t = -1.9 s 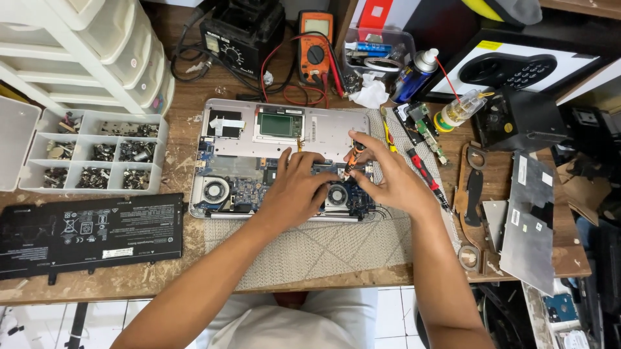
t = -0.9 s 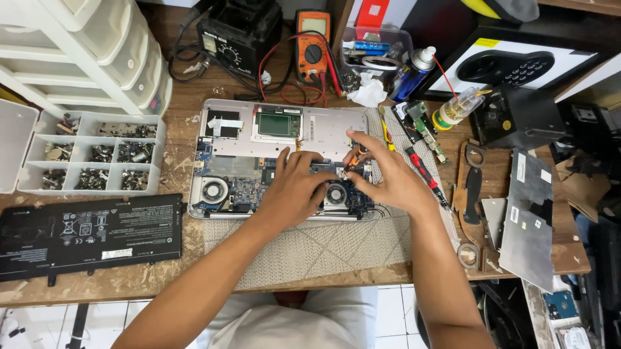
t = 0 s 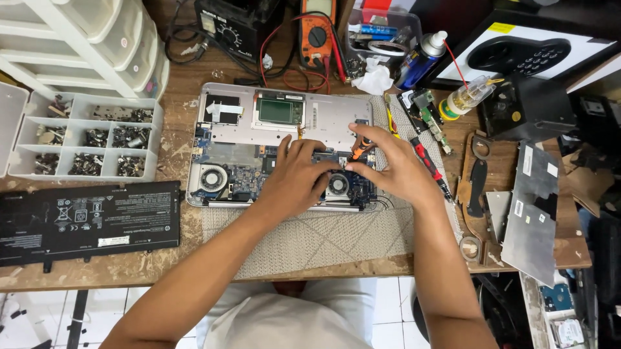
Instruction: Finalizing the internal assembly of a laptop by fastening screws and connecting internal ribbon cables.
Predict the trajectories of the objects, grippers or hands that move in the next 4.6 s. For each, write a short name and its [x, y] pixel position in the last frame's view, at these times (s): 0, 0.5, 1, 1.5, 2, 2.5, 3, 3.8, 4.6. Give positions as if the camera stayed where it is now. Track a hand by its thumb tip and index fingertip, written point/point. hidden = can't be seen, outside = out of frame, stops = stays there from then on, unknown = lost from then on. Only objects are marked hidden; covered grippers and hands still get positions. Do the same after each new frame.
right hand: [356, 166]/[349, 123] [355, 167]/[349, 121] [355, 162]/[349, 125] [356, 164]/[353, 116] [352, 164]/[346, 122] [358, 163]/[351, 117] [360, 164]/[352, 119] [355, 163]/[346, 127] [362, 162]/[363, 115]

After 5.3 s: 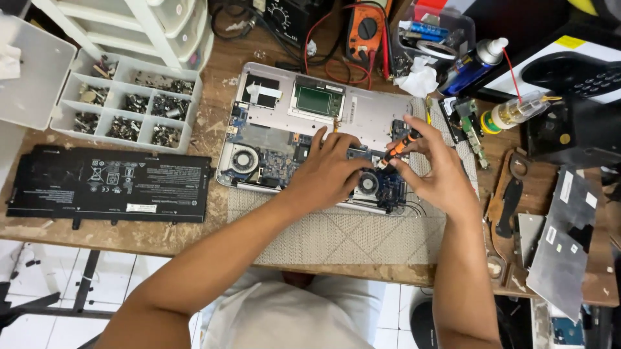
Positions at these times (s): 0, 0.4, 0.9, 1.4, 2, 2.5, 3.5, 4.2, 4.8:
right hand: [396, 164]/[404, 115] [393, 165]/[399, 119] [396, 163]/[401, 118] [394, 163]/[400, 117] [396, 164]/[406, 115] [397, 163]/[401, 115] [394, 162]/[401, 120] [394, 160]/[396, 122] [394, 167]/[394, 130]

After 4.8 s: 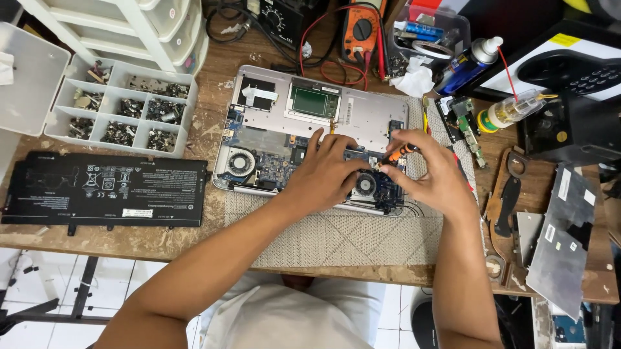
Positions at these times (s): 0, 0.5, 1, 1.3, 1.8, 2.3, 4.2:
left hand: [356, 175]/[363, 171] [356, 176]/[363, 170] [355, 176]/[364, 171] [355, 176]/[362, 171] [356, 176]/[363, 171] [356, 175]/[364, 171] outside
right hand: [391, 167]/[390, 131] [392, 167]/[387, 132] [391, 164]/[392, 125] [392, 165]/[395, 120] [391, 167]/[392, 124] [391, 164]/[393, 121] [392, 162]/[398, 120]

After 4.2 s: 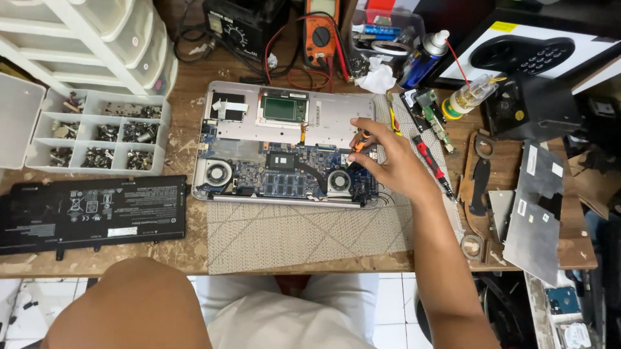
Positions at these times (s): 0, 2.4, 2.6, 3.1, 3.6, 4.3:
left hand: outside [313, 334]/[365, 292] [370, 166]/[356, 161] [323, 152]/[328, 159] [338, 184]/[337, 167] [334, 177]/[333, 165]
right hand: [357, 157]/[354, 118] [349, 161]/[352, 123] [364, 160]/[356, 125] [362, 159]/[355, 120] [355, 161]/[347, 121] [361, 155]/[372, 106]

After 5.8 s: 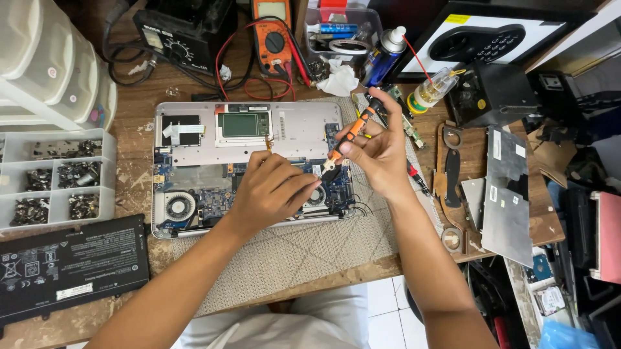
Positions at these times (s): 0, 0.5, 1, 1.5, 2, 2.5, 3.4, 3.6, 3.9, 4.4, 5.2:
orange and black screwdriver: [355, 128] [352, 128] [340, 136] [339, 136] [353, 127] [355, 142] [356, 142] [356, 142] [356, 142] [356, 142] hidden
left hand: [318, 180]/[315, 182] [316, 179]/[316, 181] [311, 170]/[311, 172] [310, 170]/[312, 169] [312, 172]/[316, 164] [313, 178]/[317, 172] [306, 173]/[312, 170] [309, 171]/[312, 170] [310, 170]/[311, 171] [310, 170]/[308, 172] [310, 166]/[311, 164]
right hand: [341, 147]/[375, 90] [339, 148]/[373, 91] [324, 158]/[354, 103] [324, 158]/[351, 104] [342, 141]/[367, 97] [353, 160]/[349, 135] [329, 179]/[332, 176] [328, 179]/[332, 176] [325, 181]/[331, 176] [325, 182]/[330, 176] [326, 158]/[327, 161]

